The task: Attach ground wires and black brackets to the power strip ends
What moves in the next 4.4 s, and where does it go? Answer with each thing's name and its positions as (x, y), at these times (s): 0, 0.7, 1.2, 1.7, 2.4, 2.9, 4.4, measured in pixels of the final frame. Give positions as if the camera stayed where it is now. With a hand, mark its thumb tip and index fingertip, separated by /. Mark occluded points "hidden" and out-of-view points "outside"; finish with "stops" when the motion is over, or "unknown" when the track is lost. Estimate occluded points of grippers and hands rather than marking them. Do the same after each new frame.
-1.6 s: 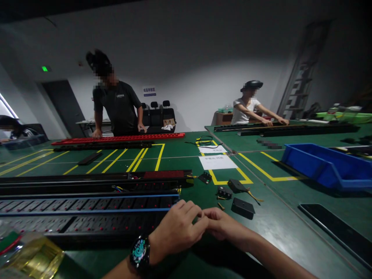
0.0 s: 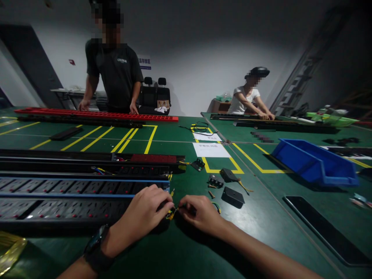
left hand: (170, 204)/(170, 206) (174, 211)/(172, 210) (177, 221)/(177, 210) (175, 217)/(174, 211) (173, 217)/(173, 216) stops

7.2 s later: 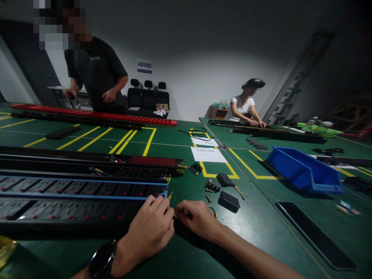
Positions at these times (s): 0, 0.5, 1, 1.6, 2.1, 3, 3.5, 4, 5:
right hand: (181, 215)/(176, 215) (180, 216)/(177, 216) (181, 215)/(177, 215) (180, 215)/(176, 215) (179, 215)/(176, 213) (194, 200)/(190, 195) (212, 193)/(211, 194) (233, 183)/(238, 191) (231, 184)/(234, 191)

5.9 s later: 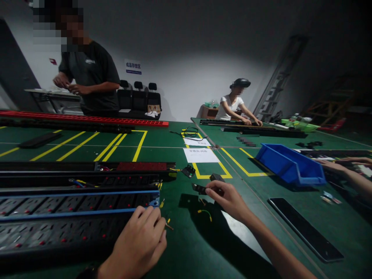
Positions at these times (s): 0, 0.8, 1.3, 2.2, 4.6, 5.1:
black bracket with metal terminals: (200, 189) (174, 229) (178, 234) hidden (169, 228) (168, 227)
left hand: (161, 228)/(164, 233) (172, 235)/(164, 231) (177, 247)/(163, 232) (163, 229)/(163, 234) stops
right hand: (206, 189)/(205, 193) (188, 236)/(186, 243) (189, 238)/(186, 244) (189, 235)/(169, 228) unknown

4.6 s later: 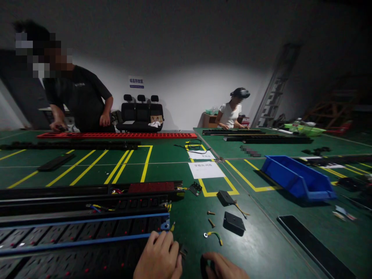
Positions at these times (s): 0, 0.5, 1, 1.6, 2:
left hand: (175, 253)/(175, 254) (175, 253)/(176, 256) (179, 259)/(178, 258) (183, 261)/(178, 256) (180, 257)/(177, 255)

